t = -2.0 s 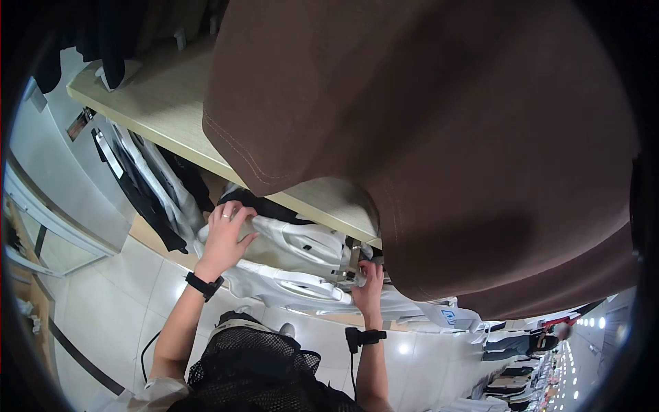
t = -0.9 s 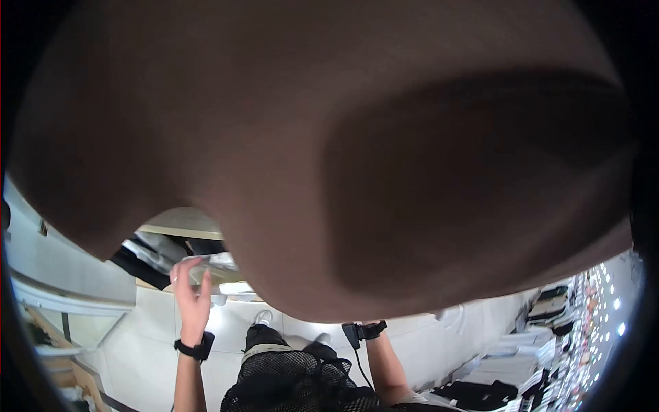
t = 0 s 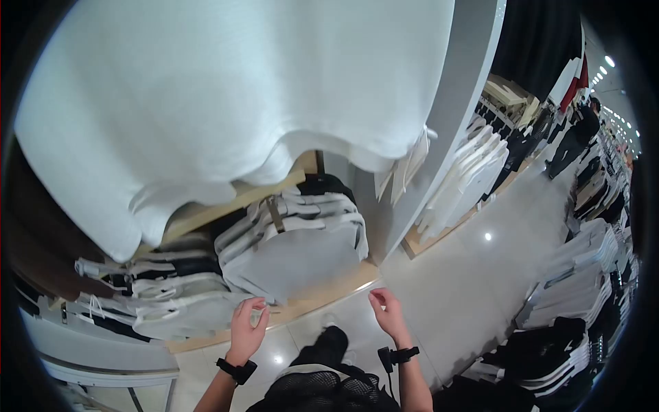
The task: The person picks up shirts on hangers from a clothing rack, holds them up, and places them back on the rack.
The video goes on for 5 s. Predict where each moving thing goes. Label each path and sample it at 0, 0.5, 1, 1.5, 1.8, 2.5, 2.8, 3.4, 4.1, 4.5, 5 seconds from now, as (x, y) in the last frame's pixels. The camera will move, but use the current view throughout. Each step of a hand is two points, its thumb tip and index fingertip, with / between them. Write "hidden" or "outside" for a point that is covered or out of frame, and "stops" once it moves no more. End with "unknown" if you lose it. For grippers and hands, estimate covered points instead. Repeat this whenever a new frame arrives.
light gray T-shirt on a white hanger: (297, 263) (297, 263) (297, 240) (305, 262) (311, 264) (324, 271) stops
gray T-shirt with dark print on a white hanger: (288, 225) (288, 225) (288, 225) (288, 225) (288, 225) (298, 257) (303, 253) (307, 242) (306, 239) (309, 238) (290, 242)
left hand: (266, 309)/(261, 300) (255, 257)/(235, 240) (255, 271)/(245, 267) (269, 289)/(262, 286) (277, 288)/(265, 279) (257, 259)/(247, 245) (271, 264)/(259, 255) (272, 259)/(259, 258) (273, 260)/(262, 257) (276, 261)/(265, 258) (259, 271)/(248, 256)
right hand: (370, 294)/(372, 290) (340, 238)/(342, 218) (349, 229)/(344, 220) (359, 238)/(358, 235) (370, 243)/(365, 233) (363, 214)/(359, 196) (364, 224)/(358, 212) (357, 224)/(354, 210) (354, 219)/(354, 207) (357, 218)/(356, 206) (348, 197)/(341, 183)

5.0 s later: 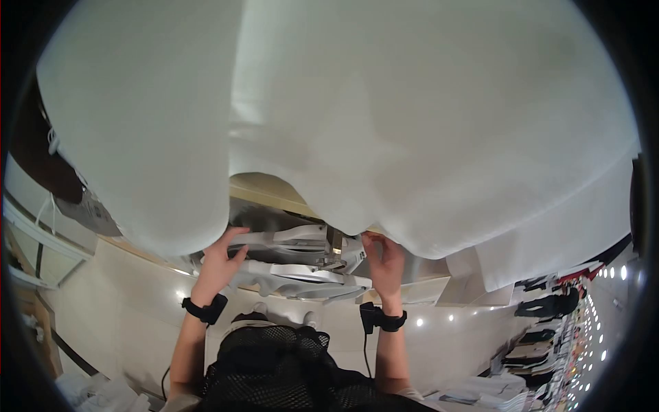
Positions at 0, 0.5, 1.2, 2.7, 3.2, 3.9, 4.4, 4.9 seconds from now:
left hand: (247, 248)/(246, 229) (250, 258)/(243, 234) (246, 332)/(240, 326) (273, 375)/(268, 371) (258, 378)/(253, 376) (107, 391)/(106, 391) (52, 306)/(52, 307) (19, 190)/(19, 188)
right hand: (362, 245)/(364, 230) (363, 230)/(366, 213) (370, 221)/(369, 210) (376, 218)/(360, 238) (335, 324)/(345, 328) (115, 323)/(117, 319) (51, 231)/(53, 229) (41, 183)/(43, 168)

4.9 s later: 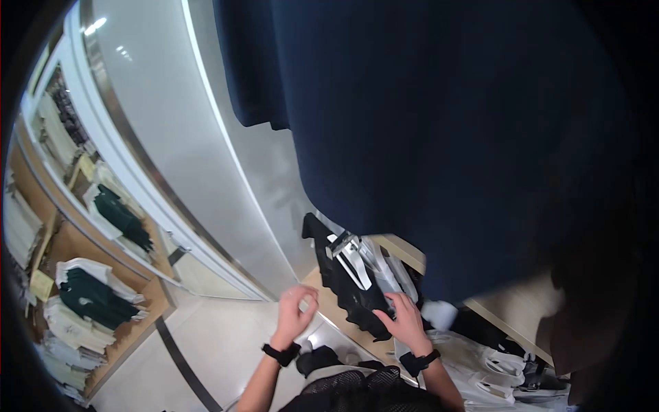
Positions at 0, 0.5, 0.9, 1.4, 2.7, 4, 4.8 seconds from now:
black T-shirt with H logo on a white hanger: (345, 286) (350, 294) (350, 301) (338, 317) (319, 333) (304, 339) (304, 336)
left hand: (315, 297)/(315, 294) (311, 247)/(312, 233) (307, 256)/(302, 240) (302, 312)/(314, 304) (223, 396)/(243, 386) (211, 375)/(216, 369) (207, 371)/(206, 356)
right hand: (378, 311)/(387, 295) (381, 312)/(392, 304) (382, 323)/(396, 324) (348, 331)/(362, 326) (232, 403)/(252, 395) outside outside

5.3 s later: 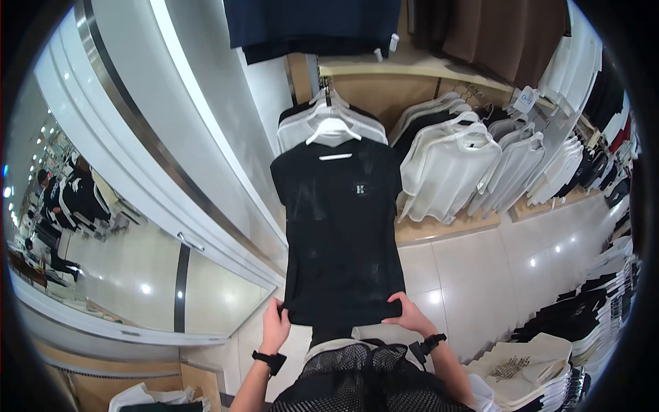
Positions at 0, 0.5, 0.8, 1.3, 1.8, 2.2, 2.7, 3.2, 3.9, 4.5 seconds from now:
black T-shirt with H logo on a white hanger: (340, 232) (339, 229) (339, 227) (340, 217) (332, 203) (336, 191) (341, 185) (348, 176) (357, 164) (357, 164)
left hand: (287, 308)/(281, 305) (288, 310)/(287, 303) (290, 308)/(286, 303) (284, 294)/(280, 290) (279, 267)/(275, 268) (288, 254)/(286, 259) (295, 240)/(291, 246) unknown
right hand: (384, 320)/(390, 298) (409, 304)/(407, 290) (419, 301)/(422, 293) (418, 286)/(419, 277) (392, 252)/(393, 248) (392, 206)/(392, 202) (399, 205)/(399, 203) unknown

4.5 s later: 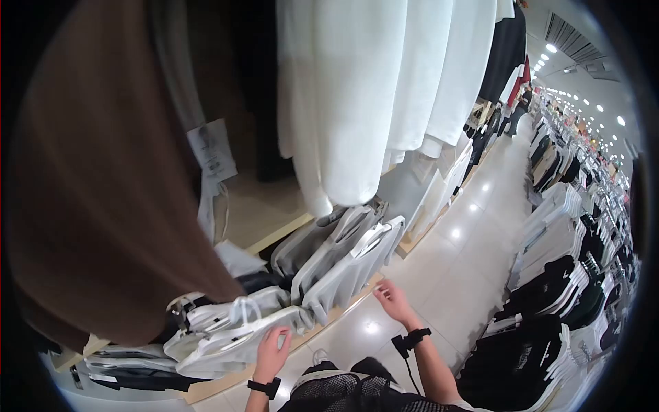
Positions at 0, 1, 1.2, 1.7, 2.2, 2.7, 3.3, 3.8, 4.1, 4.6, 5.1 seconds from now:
light gray T-shirt on a white hanger: (355, 268) (350, 275) (352, 269) (353, 268) (357, 264) (355, 266) (359, 269) (350, 283) stops
left hand: (290, 333)/(286, 327) (338, 283)/(325, 286) (336, 282)/(324, 286) (334, 280)/(322, 285) (335, 281)/(321, 285) (335, 283)/(325, 285) (338, 297)/(324, 303) (326, 332)/(313, 335) (293, 410)/(291, 403) outside outside
right hand: (374, 291)/(377, 282) (385, 236)/(385, 223) (383, 236)/(384, 223) (386, 236)/(387, 225) (386, 237)/(388, 224) (386, 238)/(388, 226) (389, 236)/(389, 221) (397, 260)/(401, 238) (359, 315)/(356, 295) (260, 395)/(259, 391) (164, 408)/(161, 401)

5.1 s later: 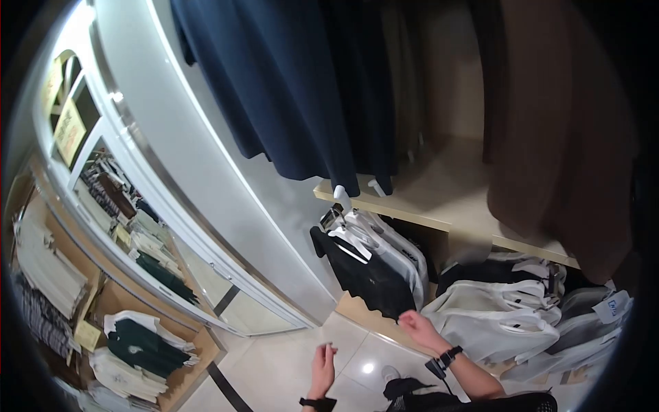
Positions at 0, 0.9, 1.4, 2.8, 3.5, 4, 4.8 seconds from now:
black T-shirt with H logo on a white hanger: (366, 276) (360, 279) (367, 294) (350, 327) (357, 323) (360, 312) (350, 335)
left hand: (328, 338)/(328, 335) (321, 244)/(317, 231) (324, 268)/(331, 261) outside/(299, 402) (280, 351)/(284, 349) (291, 338)/(296, 326) (268, 382)/(271, 370)
right hand: (398, 317)/(402, 309) (403, 292)/(414, 284) (381, 294)/(387, 292) outside/(310, 404) (340, 387)/(352, 385) (318, 368)/(338, 364) outside

